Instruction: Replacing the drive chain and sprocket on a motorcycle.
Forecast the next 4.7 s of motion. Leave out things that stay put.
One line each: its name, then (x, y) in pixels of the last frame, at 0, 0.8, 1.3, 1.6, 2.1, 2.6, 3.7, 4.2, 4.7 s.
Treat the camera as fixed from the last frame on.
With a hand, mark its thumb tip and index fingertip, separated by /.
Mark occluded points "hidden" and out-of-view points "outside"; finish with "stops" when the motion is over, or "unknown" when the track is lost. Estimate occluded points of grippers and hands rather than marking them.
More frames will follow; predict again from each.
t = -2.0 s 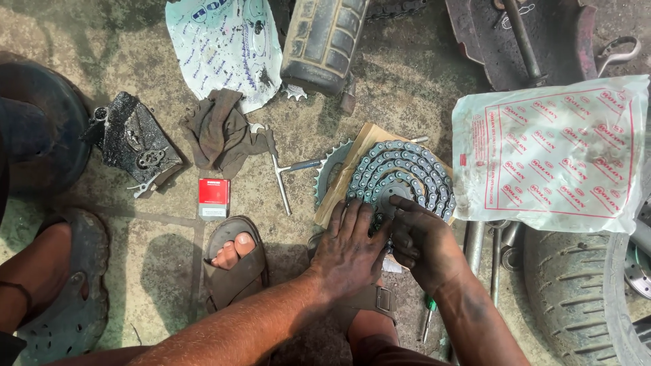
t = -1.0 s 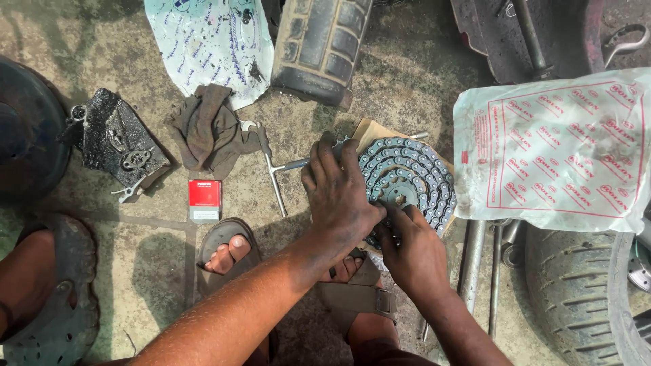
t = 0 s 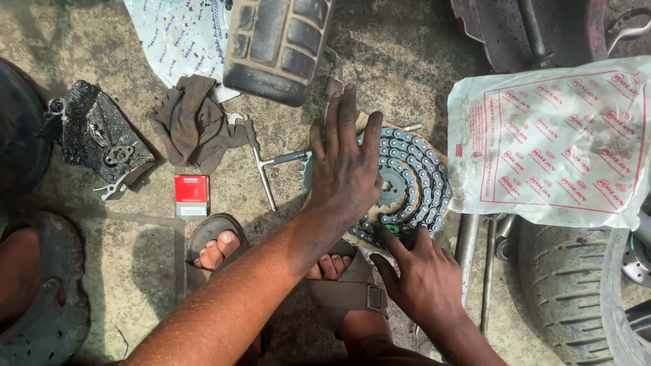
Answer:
small steel front sprocket: (389, 189) (401, 195) (403, 200) (403, 202) (403, 195) (403, 198) (409, 203) (409, 205) (430, 258)
coiled new drive chain: (401, 185) (414, 192) (419, 193) stops
left hand: (374, 169)/(376, 115) (384, 184)/(363, 123) (383, 182)/(364, 124) (378, 178)/(372, 139) (404, 218)/(382, 193) (401, 202)/(389, 188) (401, 226)/(390, 191) (400, 224)/(398, 198) (419, 281)/(443, 245)
right hand: (375, 260)/(377, 221) (394, 226)/(399, 197) (392, 216)/(402, 204) (405, 213)/(411, 194) (406, 219)/(408, 199) (412, 219)/(397, 199) (414, 235)/(403, 203) (414, 237)/(406, 203) (451, 229)/(430, 218)

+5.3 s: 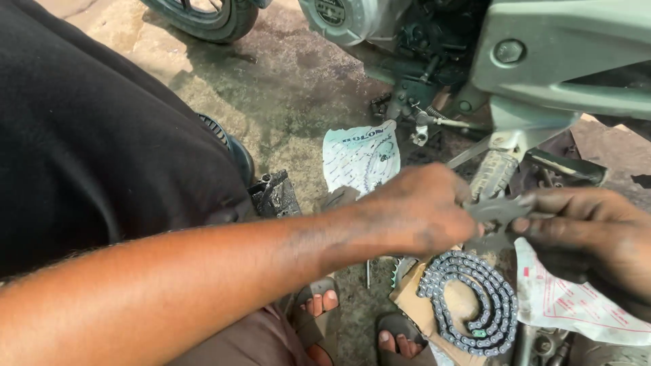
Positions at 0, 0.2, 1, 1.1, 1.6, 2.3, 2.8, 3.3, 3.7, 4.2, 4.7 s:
small steel front sprocket: (498, 223) (537, 76) (398, 52) (394, 43) (421, 19) outside outside outside outside outside outside
left hand: (480, 230)/(460, 234) (488, 99)/(474, 108) (407, 27)/(399, 80) (402, 22)/(399, 69) (417, 26)/(404, 29) (392, 24)/outside (405, 6)/outside (395, 1)/outside (389, 4)/outside outside outside
right hand: (528, 225)/(510, 223) (572, 114)/(561, 132) (393, 109)/outside (394, 104)/outside (412, 56)/outside (405, 25)/outside outside (438, 23)/(440, 9) (441, 7)/outside (443, 6)/outside outside

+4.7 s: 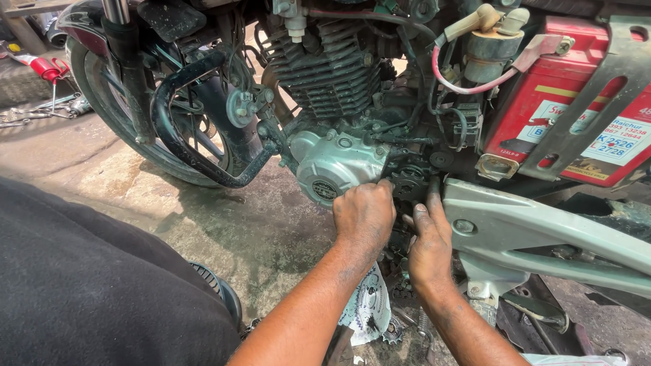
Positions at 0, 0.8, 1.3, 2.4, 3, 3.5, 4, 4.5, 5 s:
dirty brown rag: outside outside outside (316, 358) (338, 342) outside (321, 348) (319, 340) (355, 364)
left hand: (386, 192)/(384, 194) (396, 209)/(385, 180) (395, 231)/(390, 184) (374, 243)/(370, 231) (340, 321)/(333, 310) (318, 361)/(321, 360) (299, 329)/(298, 339) (288, 318)/(296, 315) (344, 357)/(349, 343)
right hand: (421, 206)/(431, 179) (419, 204)/(417, 186) (423, 214)/(414, 191) outside (347, 336)/(350, 333) (334, 351)/(338, 351) (344, 361)/(340, 340) (358, 343)/(357, 337) (341, 357)/(338, 356)

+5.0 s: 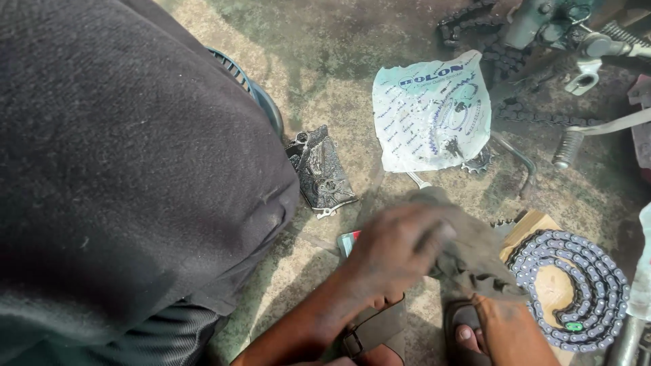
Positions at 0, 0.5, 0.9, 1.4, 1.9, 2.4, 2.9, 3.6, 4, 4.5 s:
dirty brown rag: (466, 244) (453, 239) (452, 241) (454, 240) (440, 233) (444, 226) (441, 233) (441, 236) (442, 221) (445, 221)
small metal sprocket lock plate: (328, 186) (325, 188) (323, 190) (327, 187) (390, 216) (395, 219) (399, 217) (397, 211) hidden hidden
left hand: (437, 227)/(443, 209) (325, 201)/(318, 191) (327, 192)/(318, 187) (325, 194)/(325, 187) (398, 220)/(396, 213) (401, 220)/(401, 218) (410, 217)/(412, 205) (396, 206)/(397, 205) (403, 211)/(404, 190) (402, 206)/(399, 196)
right hand: (413, 218)/(407, 214) (409, 220)/(416, 212) (421, 231)/(418, 218) (418, 221)/(416, 210) (406, 248)/(406, 236) (421, 209)/(428, 215) (411, 207)/(409, 208) (406, 190)/(397, 199) (410, 216)/(413, 203) (419, 206)/(430, 195)

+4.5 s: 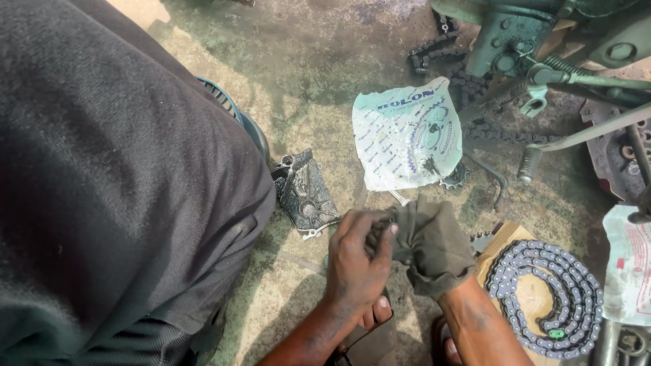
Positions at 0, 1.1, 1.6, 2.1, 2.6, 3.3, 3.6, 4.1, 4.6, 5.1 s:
dirty brown rag: (432, 244) (423, 244) (416, 245) (419, 244) (414, 243) (414, 247) (412, 249) (414, 250) (410, 242) (395, 253)
left hand: (391, 231)/(388, 221) (390, 239)/(386, 238) (381, 236)/(377, 240) (388, 255)/(394, 232) (384, 250)/(389, 239) (382, 250)/(380, 241) (389, 251)/(380, 238) (398, 265)/(385, 230) (375, 245)/(362, 226) (368, 254)/(363, 246)
right hand: (406, 230)/(415, 220) (400, 238)/(401, 234) (382, 225)/(375, 213) (397, 231)/(395, 226) (418, 214)/(403, 203) (413, 218)/(402, 219) (408, 220)/(396, 219) (405, 223)/(392, 223) (400, 216)/(387, 205) (405, 239)/(397, 232)

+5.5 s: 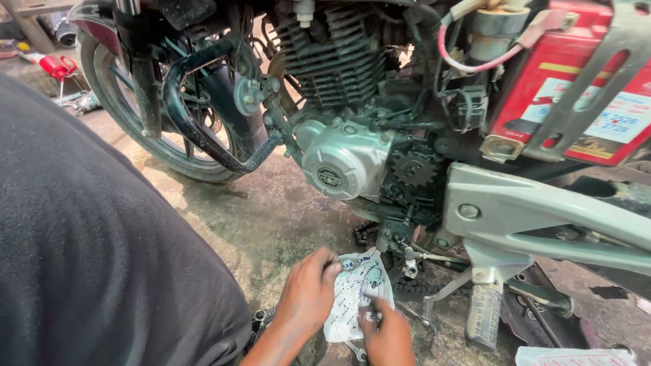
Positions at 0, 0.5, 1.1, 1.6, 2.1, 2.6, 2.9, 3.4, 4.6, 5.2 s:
small metal sprocket lock plate: (370, 313) (415, 191) (414, 174) (413, 175) (411, 175) (410, 171) (409, 170) (411, 166) stops
left hand: (335, 265)/(333, 265) (410, 184)/(405, 184) (402, 171)/(399, 165) (403, 179)/(399, 171) (403, 181)/(399, 175) (403, 178)/(399, 168) (404, 180)/(401, 166) (411, 189)/(404, 165) (407, 191)/(402, 168) (404, 188)/(401, 167)
right hand: (365, 318)/(372, 301) (422, 191)/(418, 185) (412, 181)/(412, 177) (409, 182)/(413, 181) (411, 181)/(414, 179) (411, 181)/(407, 179) (410, 181)/(408, 179) (411, 189)/(410, 178) (401, 188)/(407, 176) (400, 189)/(410, 175)

